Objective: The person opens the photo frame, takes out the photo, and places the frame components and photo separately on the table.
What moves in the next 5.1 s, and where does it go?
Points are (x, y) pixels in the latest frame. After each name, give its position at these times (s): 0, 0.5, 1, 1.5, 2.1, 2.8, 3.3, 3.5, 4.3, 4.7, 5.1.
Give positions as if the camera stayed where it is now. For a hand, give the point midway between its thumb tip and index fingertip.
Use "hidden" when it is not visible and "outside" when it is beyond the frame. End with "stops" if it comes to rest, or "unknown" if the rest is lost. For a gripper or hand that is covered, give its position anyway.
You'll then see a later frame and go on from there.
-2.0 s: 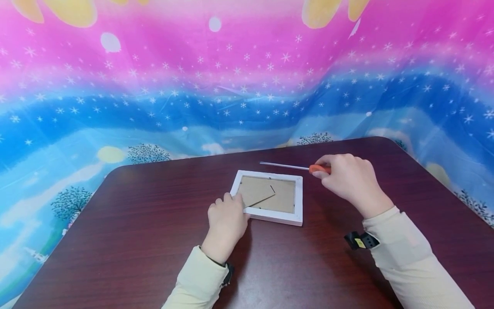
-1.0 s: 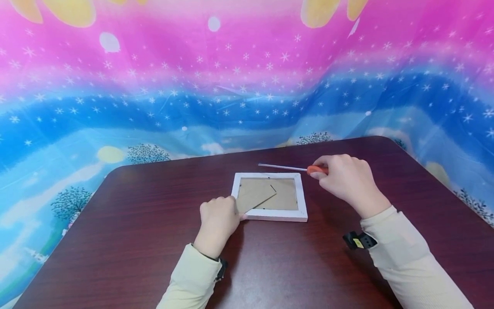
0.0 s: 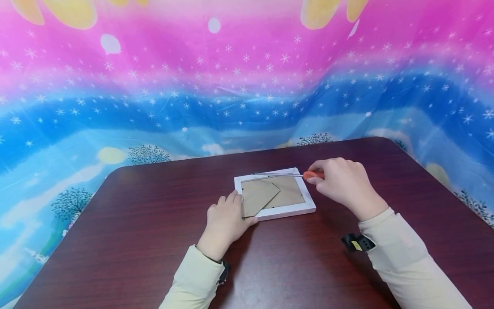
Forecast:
orange-handled screwdriver: (306, 175) (301, 183) (298, 184) (295, 180) (291, 176) (275, 170) (258, 173) (256, 173) (290, 165) (294, 170) (290, 166)
right hand: (312, 176) (308, 183) (304, 185) (303, 178) (299, 174) (291, 168) (278, 170) (275, 169) (294, 166) (299, 170) (296, 166)

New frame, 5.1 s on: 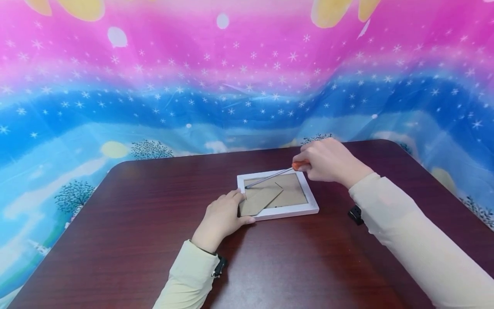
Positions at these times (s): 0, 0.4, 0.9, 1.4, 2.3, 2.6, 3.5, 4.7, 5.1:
orange-handled screwdriver: (295, 167) (282, 161) (269, 159) (260, 162) (283, 158) (275, 159) (248, 174) (263, 165) (273, 168)
right hand: (301, 167) (292, 160) (282, 154) (271, 150) (291, 158) (287, 156) (256, 159) (279, 163) (293, 169)

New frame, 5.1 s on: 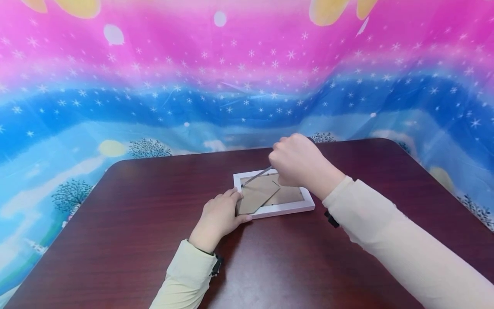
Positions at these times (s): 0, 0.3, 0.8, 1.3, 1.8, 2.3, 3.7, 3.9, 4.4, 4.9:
orange-handled screwdriver: (271, 167) (280, 172) (291, 174) (295, 179) (298, 176) (311, 170) (345, 168) (348, 168) (358, 169) (364, 172)
right hand: (290, 168) (294, 175) (297, 176) (303, 182) (304, 178) (317, 171) (352, 168) (354, 169) (364, 170) (372, 173)

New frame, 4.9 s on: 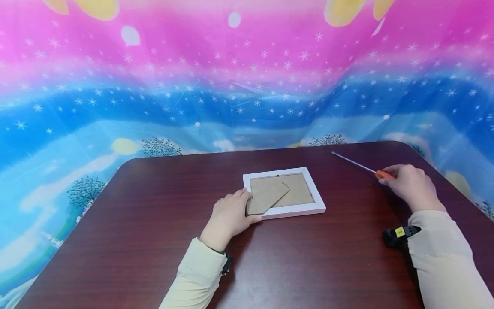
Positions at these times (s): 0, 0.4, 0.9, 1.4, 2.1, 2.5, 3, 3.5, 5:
white photo frame: (283, 191) (283, 192) (283, 192) (283, 192) (283, 192) (283, 192) (280, 193) (271, 193) (270, 193)
left hand: (259, 207) (260, 208) (260, 207) (260, 207) (258, 207) (258, 207) (253, 205) (243, 204) (261, 208)
right hand: (385, 176) (385, 181) (386, 180) (379, 174) (348, 169) (339, 170) (337, 172) (334, 175) (297, 176)

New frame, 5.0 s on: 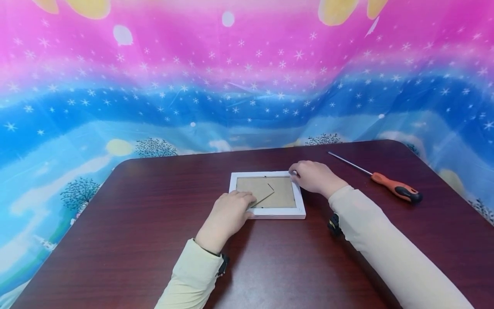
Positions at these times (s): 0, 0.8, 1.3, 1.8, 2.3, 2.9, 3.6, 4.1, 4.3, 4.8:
left hand: (257, 208) (256, 208) (246, 203) (242, 202) (237, 199) (250, 203) (279, 223) stops
right hand: (293, 175) (292, 178) (297, 187) (304, 199) (305, 207) (302, 204) (302, 202) (302, 200) (303, 202) (305, 203)

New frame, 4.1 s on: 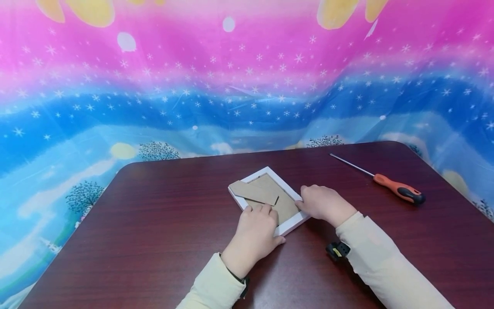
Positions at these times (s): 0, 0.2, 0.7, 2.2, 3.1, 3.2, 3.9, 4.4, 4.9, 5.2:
white photo frame: (269, 203) (270, 202) (272, 199) (268, 185) (267, 183) stops
left hand: (281, 231) (281, 230) (282, 227) (262, 191) (247, 188) (247, 187) (246, 186) (249, 180) stops
right hand: (304, 202) (304, 204) (306, 205) (286, 184) (285, 183) (287, 181) (289, 179) (288, 173) (287, 169) (286, 173)

